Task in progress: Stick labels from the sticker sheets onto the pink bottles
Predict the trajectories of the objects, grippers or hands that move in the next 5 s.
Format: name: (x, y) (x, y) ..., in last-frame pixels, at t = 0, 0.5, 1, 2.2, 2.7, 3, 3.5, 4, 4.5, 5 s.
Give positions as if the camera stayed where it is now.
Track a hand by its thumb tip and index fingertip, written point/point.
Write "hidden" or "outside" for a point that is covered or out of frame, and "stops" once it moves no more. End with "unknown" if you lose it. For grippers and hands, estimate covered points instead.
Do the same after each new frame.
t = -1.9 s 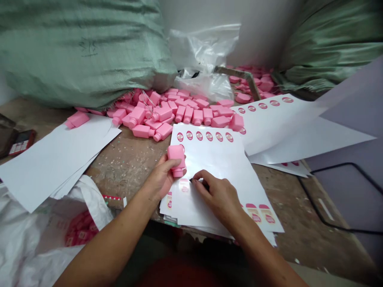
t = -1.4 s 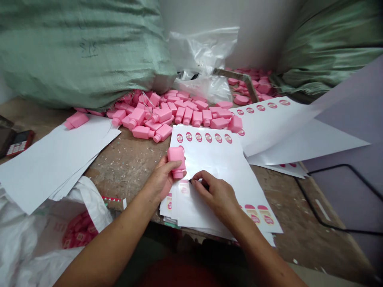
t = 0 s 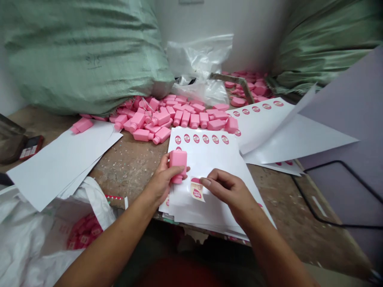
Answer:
pink plastic bottle: (178, 165) (191, 197) (192, 197) (191, 209) hidden hidden hidden hidden hidden hidden
pink plastic bottle: (142, 136) (142, 136) (142, 136) (142, 136) (142, 136) (138, 136) (128, 138) (217, 185) (213, 184) (207, 181)
black pen-shaped blade tool: hidden (225, 195) (226, 195) (222, 179) (222, 184) (263, 190) (276, 208) (241, 210) (239, 208) (239, 208)
pink and cream label: (197, 190) (195, 199) (195, 197) (191, 204) hidden hidden hidden hidden hidden hidden
left hand: (186, 166)/(179, 154) (175, 172)/(195, 175) (179, 175)/(197, 179) (210, 224)/(197, 188) (87, 195)/(70, 174) (149, 135)/(149, 127) (136, 144)/(122, 126) (221, 182)/(219, 174) (217, 182)/(216, 175) (208, 177)/(208, 171)
right hand: (202, 179)/(215, 190) (202, 187)/(216, 199) (202, 186)/(215, 198) (208, 178)/(211, 183) (207, 184)/(209, 187) (248, 189)/(247, 190) (261, 204)/(260, 206) (233, 204)/(228, 204) (232, 202)/(228, 204) (232, 203)/(231, 206)

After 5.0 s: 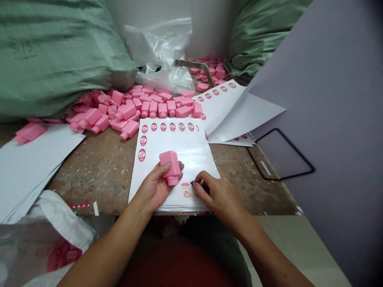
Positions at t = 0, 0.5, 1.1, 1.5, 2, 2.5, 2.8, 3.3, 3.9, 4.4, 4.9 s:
pink plastic bottle: (171, 167) (171, 171) (181, 186) (182, 187) (184, 189) (182, 197) (176, 190) outside hidden hidden hidden
pink plastic bottle: (130, 130) (130, 130) (130, 130) (130, 130) (130, 130) (130, 130) (130, 130) (130, 130) (132, 137) (135, 144) (185, 181)
black pen-shaped blade tool: (203, 186) (211, 185) (216, 182) (215, 181) (214, 177) (210, 169) (196, 179) (197, 173) (212, 181) (217, 186) (216, 186)
pink and cream label: (187, 191) (189, 192) (191, 197) (189, 192) (189, 192) (187, 205) (177, 196) hidden hidden hidden hidden
left hand: (171, 163)/(173, 158) (173, 163)/(173, 159) (164, 163)/(181, 162) (166, 164)/(183, 164) (193, 191)/(185, 171) (195, 204)/(183, 175) (162, 169)/(179, 172) (1, 237)/outside (136, 128)/(137, 125) (134, 138)/(138, 137) (189, 176)/(189, 167)
right hand: (197, 183)/(197, 186) (194, 181)/(204, 191) (194, 176)/(208, 189) (193, 175)/(206, 186) (199, 171)/(207, 180) (197, 169)/(199, 171) (198, 179)/(197, 186) (198, 172)/(197, 177) (217, 182)/(212, 185) (210, 183)/(209, 186) (208, 183)/(208, 188)

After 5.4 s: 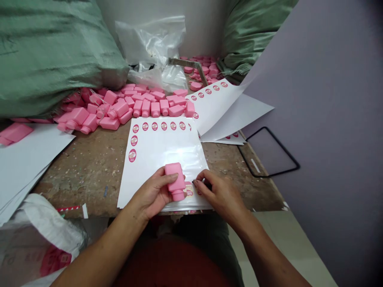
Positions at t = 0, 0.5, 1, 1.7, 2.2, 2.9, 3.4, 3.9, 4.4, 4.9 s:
pink plastic bottle: (175, 180) (176, 178) (176, 178) (170, 176) (170, 179) (179, 191) (179, 191) (177, 199) outside hidden
pink plastic bottle: (90, 124) (90, 124) (90, 124) (90, 124) (90, 124) (90, 124) (90, 124) (90, 124) (90, 124) (104, 133)
black pen-shaped blade tool: (206, 183) (205, 183) (205, 183) (204, 185) (221, 181) (212, 184) (206, 187) (205, 179) (204, 169) (225, 176)
pink and cream label: (189, 189) (189, 189) (189, 189) (189, 189) (199, 187) (183, 190) (182, 187) (178, 194) hidden hidden
left hand: (178, 176)/(179, 167) (179, 173)/(180, 166) (177, 171)/(179, 166) (170, 167)/(175, 164) (173, 171)/(171, 163) (160, 166)/(181, 167) (191, 194)/(183, 171) (194, 213)/(184, 178) (12, 267)/(6, 223) (96, 123)/(90, 118)
right hand: (197, 180)/(197, 186) (197, 181)/(196, 184) (197, 181)/(197, 184) (194, 182)/(197, 185) (203, 177)/(218, 187) (190, 179)/(202, 190) (192, 180)/(191, 181) (186, 180)/(184, 181) (188, 171)/(191, 167) (208, 174)/(209, 173)

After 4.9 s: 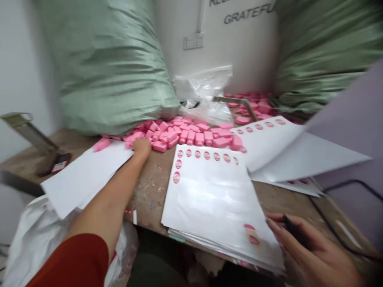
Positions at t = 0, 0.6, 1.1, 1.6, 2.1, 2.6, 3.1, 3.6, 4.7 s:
pink plastic bottle: (156, 152) (175, 168) (243, 254) (247, 257) (245, 256) (245, 256) (245, 257) (245, 256) (238, 286)
black pen-shaped blade tool: (295, 231) (286, 237) (277, 239) (274, 238) (272, 228) (270, 227) (270, 228) (270, 226) (262, 255)
left hand: (152, 144)/(148, 139) (185, 172)/(178, 159) (239, 267)/(255, 238) (244, 269)/(262, 245) (241, 270)/(257, 243) (244, 271)/(260, 247) (243, 270)/(259, 245) (243, 270)/(261, 246) outside/(256, 267)
right hand: (269, 220)/(269, 220) (274, 231)/(263, 226) (267, 231)/(264, 231) (263, 230)/(261, 232) (269, 229)/(260, 224) (269, 226)/(257, 223) (268, 226)/(258, 224) (266, 225)/(255, 222) (275, 265)/(263, 259)

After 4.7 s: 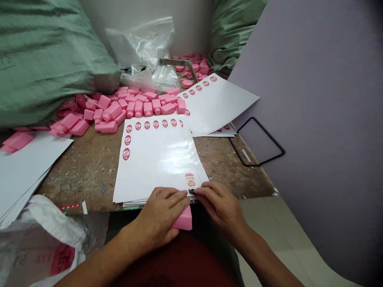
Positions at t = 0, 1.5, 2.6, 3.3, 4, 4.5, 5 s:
pink plastic bottle: (183, 218) (182, 219) (182, 219) (159, 202) (163, 190) stops
black pen-shaped blade tool: (194, 191) (193, 191) (204, 186) (207, 174) (186, 183) (186, 181) (188, 178)
pink and cream label: (190, 180) (190, 180) (192, 181) (190, 180) (164, 189) (165, 187) (166, 186)
left hand: (174, 226)/(191, 201) (174, 226)/(191, 201) (172, 226)/(191, 203) (165, 203)/(175, 180) (150, 171)/(163, 166) (150, 171)/(162, 166) (153, 171)/(163, 167)
right hand: (201, 194)/(195, 193) (200, 193)/(195, 194) (207, 187)/(198, 180) (193, 175)/(197, 178) (166, 183)/(170, 188) (169, 181)/(170, 185) (169, 179)/(171, 185)

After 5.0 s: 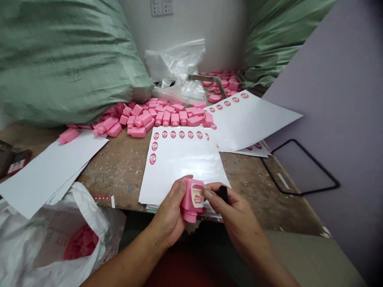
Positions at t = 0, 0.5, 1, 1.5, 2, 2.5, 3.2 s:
pink plastic bottle: (193, 199) (192, 198) (193, 198) (193, 199) (189, 197) (193, 206) (40, 248)
black pen-shaped blade tool: (223, 193) (219, 194) (219, 194) (219, 194) (219, 200) (220, 183) (214, 200)
left hand: (184, 179)/(192, 177) (182, 179)/(191, 177) (181, 180)/(191, 177) (182, 179)/(190, 177) (198, 193)/(191, 178) (209, 222)/(198, 186) (59, 233)/(36, 214)
right hand: (202, 190)/(202, 196) (201, 191)/(200, 196) (201, 191)/(201, 195) (201, 192)/(200, 196) (205, 192)/(207, 177) (200, 180)/(203, 184) (199, 196)/(198, 188)

